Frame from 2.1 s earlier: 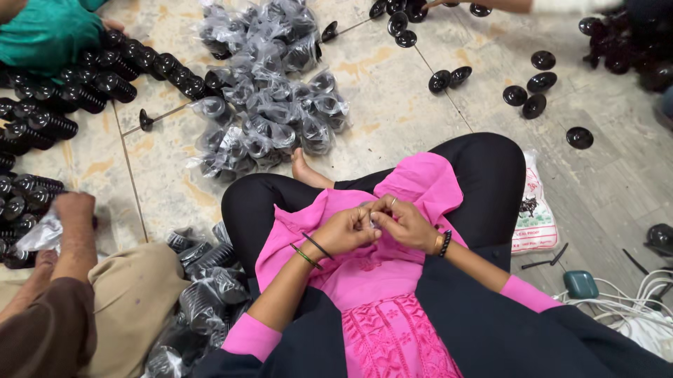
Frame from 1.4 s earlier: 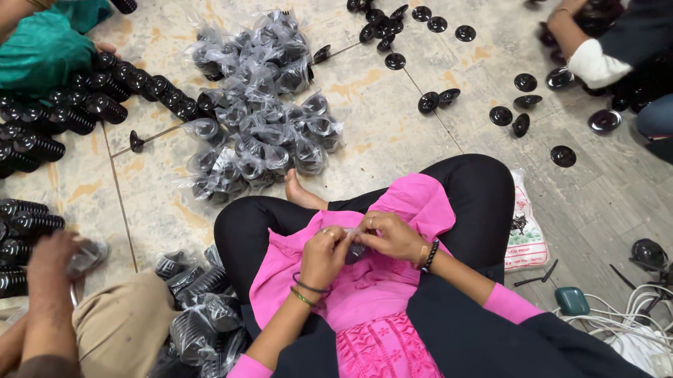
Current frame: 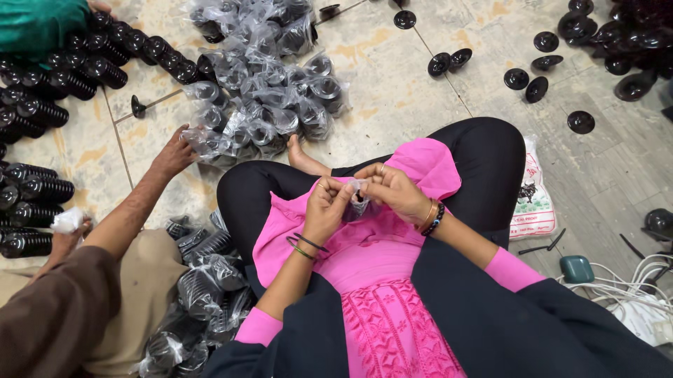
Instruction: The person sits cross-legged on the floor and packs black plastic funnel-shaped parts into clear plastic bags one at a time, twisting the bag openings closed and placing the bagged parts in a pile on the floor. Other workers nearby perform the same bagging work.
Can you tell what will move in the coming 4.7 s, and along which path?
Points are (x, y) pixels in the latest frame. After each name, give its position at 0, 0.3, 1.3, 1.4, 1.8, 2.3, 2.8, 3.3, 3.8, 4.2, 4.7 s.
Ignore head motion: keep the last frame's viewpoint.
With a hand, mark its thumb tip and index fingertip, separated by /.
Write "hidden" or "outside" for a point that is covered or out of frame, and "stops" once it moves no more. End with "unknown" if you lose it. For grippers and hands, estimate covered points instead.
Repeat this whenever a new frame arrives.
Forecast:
clear bag of stacked black plastic parts: (359, 202) (354, 193) (354, 197) (353, 195) (349, 182) (349, 191) (344, 190) (372, 219) (356, 191) (353, 188) (356, 205)
left hand: (348, 187)/(344, 189) (346, 184)/(344, 190) (349, 200)/(344, 199) (353, 199)/(347, 199) (342, 191)/(338, 193) (340, 195)/(332, 197) (340, 179)/(346, 187) (364, 199)/(355, 200) (349, 190)/(344, 190) stops
right hand: (364, 187)/(359, 178) (360, 195)/(362, 187) (364, 196)/(363, 190) (362, 194)/(360, 188) (357, 197)/(352, 183) (370, 177)/(371, 179) (365, 206)/(367, 200) (369, 190)/(367, 188) (366, 191)/(367, 187) (356, 194)/(354, 186) (359, 203)/(359, 197)

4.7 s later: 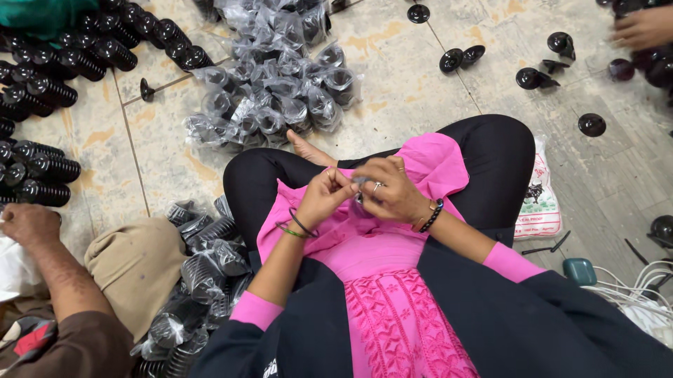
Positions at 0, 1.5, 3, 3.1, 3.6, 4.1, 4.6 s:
clear bag of stacked black plastic parts: (361, 197) (175, 327) hidden hidden hidden hidden hidden
clear bag of stacked black plastic parts: hidden hidden (369, 128) (369, 128) (363, 122) (366, 159) (356, 215)
left hand: (355, 184)/(349, 186) (200, 326)/(176, 320) (302, 109)/(295, 119) (331, 139)/(329, 148) (353, 122)/(360, 130) (343, 127)/(349, 134) (345, 160)/(347, 173)
right hand: (365, 196)/(364, 189) (343, 195)/(342, 187) (381, 127)/(387, 132) (385, 113)/(388, 124) (374, 105)/(366, 110) (371, 160)/(361, 136) (373, 186)/(356, 176)

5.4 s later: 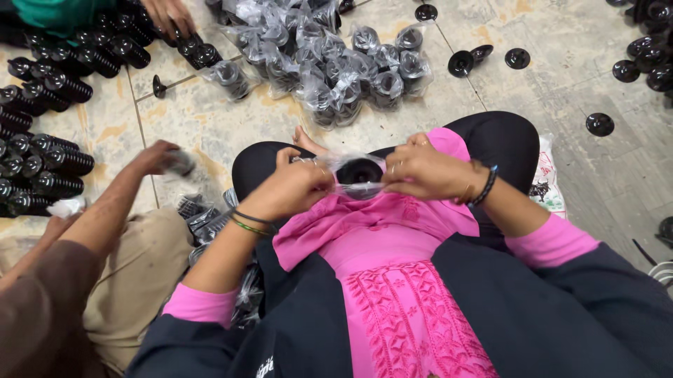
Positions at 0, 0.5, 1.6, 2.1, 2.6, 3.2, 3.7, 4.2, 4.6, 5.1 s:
clear bag of stacked black plastic parts: (360, 176) (357, 212) (364, 217) (376, 188) (381, 211) (361, 211) (364, 208) (365, 181) (368, 214) (361, 191)
left hand: (324, 194)/(328, 191) (350, 196)/(349, 186) (367, 189)/(364, 193) (374, 186)/(372, 193) (373, 200)/(364, 196) (368, 189)/(362, 190) (361, 180)/(355, 187) (365, 191)/(358, 196) (363, 198)/(359, 197) (358, 188)/(351, 191)
right hand: (391, 194)/(390, 190) (374, 229)/(368, 221) (384, 226)/(374, 220) (385, 196)/(384, 191) (380, 188)/(383, 183) (372, 178)/(374, 176) (365, 188)/(365, 172) (368, 195)/(372, 191) (374, 204)/(375, 203) (372, 195)/(369, 181)

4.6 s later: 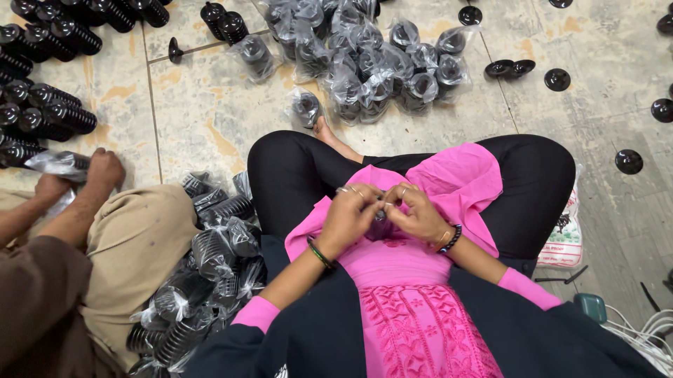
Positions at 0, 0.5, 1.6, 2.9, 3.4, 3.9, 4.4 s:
clear bag of stacked black plastic parts: (380, 219) (376, 194) (386, 218) (386, 197) (375, 186) (344, 184) (307, 197)
left hand: (378, 202)/(373, 201) (371, 189)/(363, 191) (389, 199)/(392, 195) (384, 200)/(384, 198) (365, 189)/(363, 189) (335, 186)/(341, 189) (192, 215)/(193, 217)
right hand: (388, 210)/(388, 209) (388, 201)/(387, 186) (399, 193)/(399, 190) (394, 201)/(396, 195) (390, 189)/(397, 188) (347, 194)/(353, 187) (306, 201)/(311, 198)

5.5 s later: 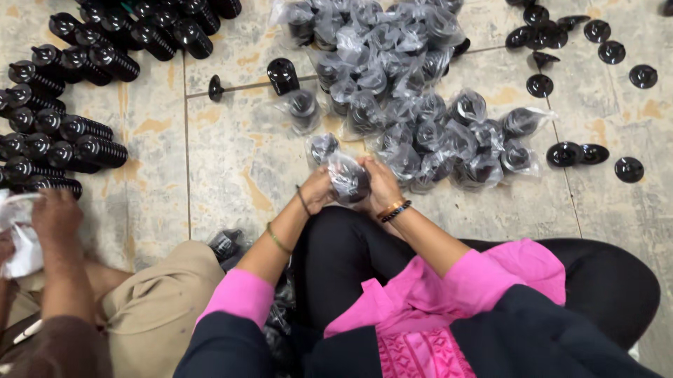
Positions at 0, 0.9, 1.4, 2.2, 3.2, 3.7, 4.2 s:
clear bag of stacked black plastic parts: (348, 178) (405, 324) (414, 324) (422, 322) (438, 329) (441, 330) (448, 324)
left hand: (346, 163)/(354, 165) (366, 303)/(366, 294) (387, 282)/(373, 258) (392, 263)/(387, 261) (387, 287)/(384, 284) (397, 300)/(402, 292) (409, 282)/(393, 277)
right hand: (363, 150)/(355, 151) (430, 306)/(428, 299) (399, 334)/(396, 326) (408, 333)/(408, 322) (447, 320)/(452, 312) (451, 320)/(460, 313) (472, 283)/(470, 276)

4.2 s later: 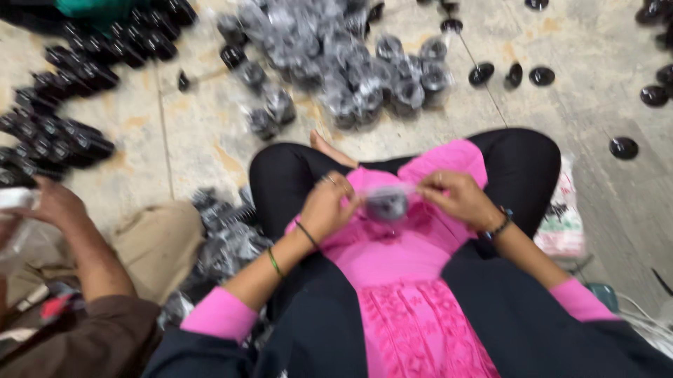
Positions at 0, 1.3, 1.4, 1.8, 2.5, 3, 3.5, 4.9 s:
clear bag of stacked black plastic parts: (386, 206) (398, 224) (396, 221) (384, 210) (384, 212) (380, 204) (374, 201) (391, 219)
left hand: (363, 199)/(350, 199) (396, 227)/(383, 223) (397, 223)/(383, 222) (382, 204)/(372, 208) (383, 204)/(378, 204) (379, 201)/(372, 205) (369, 205)/(364, 208) (384, 209)/(384, 204)
right hand: (421, 192)/(420, 188) (398, 202)/(397, 199) (395, 203)/(393, 198) (386, 211)/(389, 204) (393, 205)/(394, 203) (393, 208)/(394, 193) (395, 201)/(402, 199) (392, 208)/(389, 206)

